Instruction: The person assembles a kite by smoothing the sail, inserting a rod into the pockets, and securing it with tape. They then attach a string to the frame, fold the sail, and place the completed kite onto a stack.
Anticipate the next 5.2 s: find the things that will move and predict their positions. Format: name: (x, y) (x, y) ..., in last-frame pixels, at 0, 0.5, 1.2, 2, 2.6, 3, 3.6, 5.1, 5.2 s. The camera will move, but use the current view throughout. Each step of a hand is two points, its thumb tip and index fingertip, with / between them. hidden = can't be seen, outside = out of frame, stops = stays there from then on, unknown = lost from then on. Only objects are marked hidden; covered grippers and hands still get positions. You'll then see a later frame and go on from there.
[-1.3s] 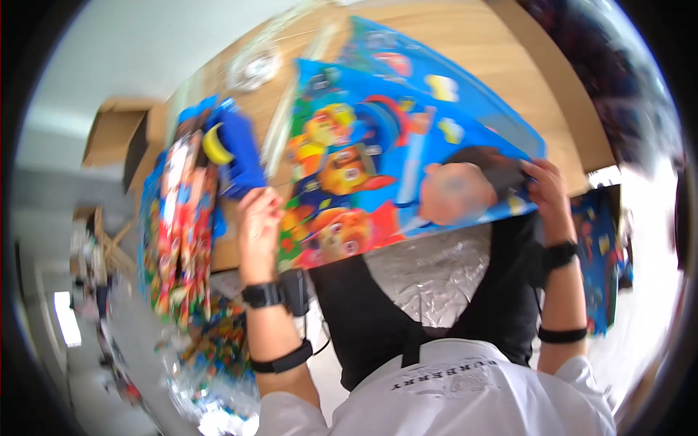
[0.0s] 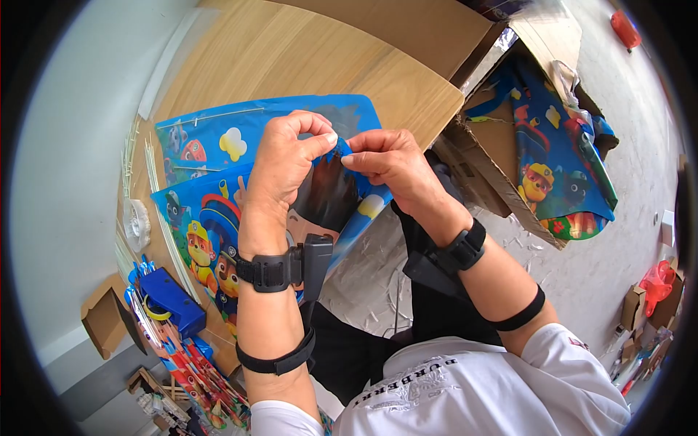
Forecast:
blue cartoon-print kite: (297, 196) (299, 200) (276, 209) (275, 232) (294, 204) (291, 210) (289, 207) (244, 300) (252, 300)
left hand: (335, 136)/(332, 137) (337, 139)/(333, 133) (269, 201)/(255, 201) (383, 190)/(385, 160) (398, 199)/(390, 197) (397, 198)/(390, 198) (394, 187)/(389, 193) (263, 345)/(225, 340) (253, 327)/(228, 314)
right hand: (343, 159)/(343, 157) (339, 156)/(343, 159) (337, 144)/(343, 154) (388, 221)/(375, 218) (412, 163)/(404, 175) (408, 167)/(412, 183) (402, 180)/(415, 183) (432, 257)/(413, 253) (454, 238)/(427, 250)

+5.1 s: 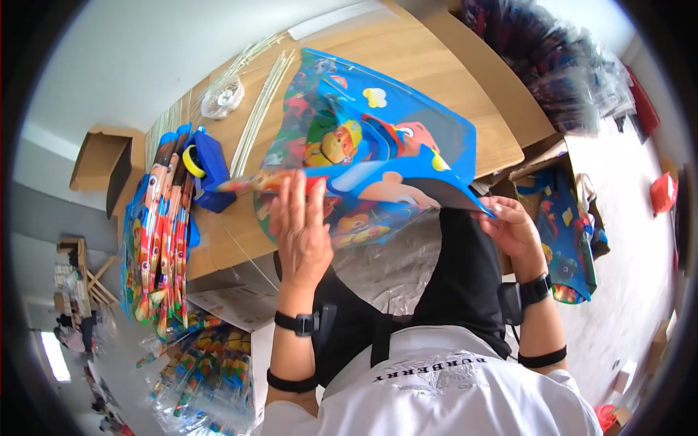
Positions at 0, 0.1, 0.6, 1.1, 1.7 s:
blue cartoon-print kite: (365, 163) (361, 173) (289, 112) (53, 202) (125, 237)
left hand: (322, 224)/(319, 182) (319, 208)/(322, 176) (277, 153)/(276, 143) (74, 258)/(64, 246) (136, 259)/(131, 244)
right hand: (497, 202)/(484, 200) (513, 194)/(495, 197) (509, 177)/(493, 173) (440, 178)/(431, 178) (390, 183)/(388, 183)

